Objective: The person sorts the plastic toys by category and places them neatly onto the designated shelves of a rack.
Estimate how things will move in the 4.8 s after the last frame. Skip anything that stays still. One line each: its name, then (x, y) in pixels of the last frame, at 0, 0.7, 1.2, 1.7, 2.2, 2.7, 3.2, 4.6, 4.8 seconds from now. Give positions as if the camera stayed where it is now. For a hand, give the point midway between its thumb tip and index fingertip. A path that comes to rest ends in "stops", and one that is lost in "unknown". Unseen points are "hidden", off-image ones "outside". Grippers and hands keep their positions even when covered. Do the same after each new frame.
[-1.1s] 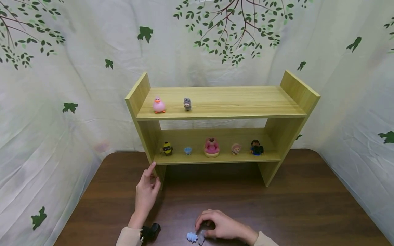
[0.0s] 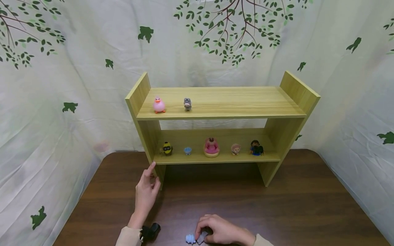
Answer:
small gray animal figurine: (202, 238) (203, 217) (204, 206) (205, 200) (207, 194) (210, 187) (211, 184) (219, 162) (220, 156)
right hand: (194, 238) (195, 217) (196, 205) (198, 197) (201, 191) (204, 185) (203, 184) (214, 161) (215, 155)

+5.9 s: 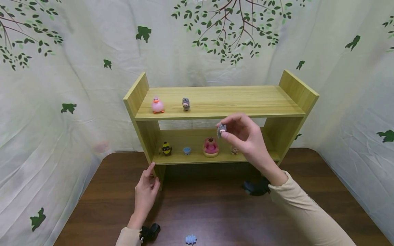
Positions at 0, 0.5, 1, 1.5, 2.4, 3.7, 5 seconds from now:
small gray animal figurine: (222, 131) (223, 121) (224, 111) (225, 103) (221, 102) stops
right hand: (217, 130) (218, 120) (220, 110) (219, 101) (216, 99) (217, 98) (231, 112)

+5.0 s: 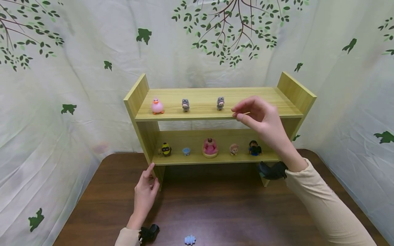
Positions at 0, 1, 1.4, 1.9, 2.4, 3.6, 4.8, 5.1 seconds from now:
right hand: (230, 113) (216, 142) (211, 150) (202, 165) (196, 180) (187, 211) (181, 232) (179, 236)

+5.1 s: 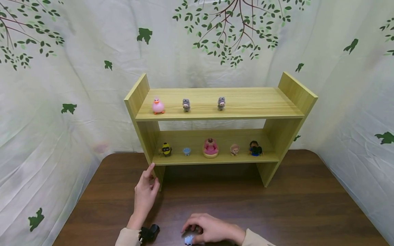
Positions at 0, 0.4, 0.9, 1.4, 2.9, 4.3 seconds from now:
small light blue figurine: (189, 240) (189, 240) (191, 239) (192, 229) (206, 193) (219, 176)
right hand: (179, 237) (178, 240) (180, 242) (183, 230) (197, 193) (209, 176)

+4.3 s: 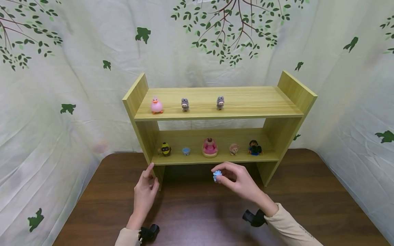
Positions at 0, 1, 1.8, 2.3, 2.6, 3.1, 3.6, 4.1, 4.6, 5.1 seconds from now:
small light blue figurine: (217, 176) (230, 158) (239, 140) (244, 133) (249, 126) (256, 117) (260, 109) (261, 103) stops
right hand: (209, 175) (222, 158) (231, 140) (237, 132) (242, 125) (249, 116) (253, 108) (254, 102) (253, 99) (250, 100)

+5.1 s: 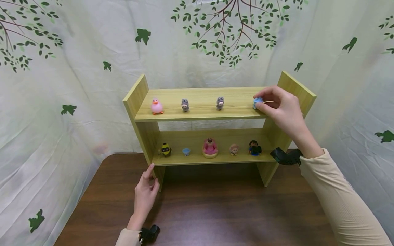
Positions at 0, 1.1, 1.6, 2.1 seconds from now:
right hand: (250, 101) (259, 95) (267, 101) (267, 114)

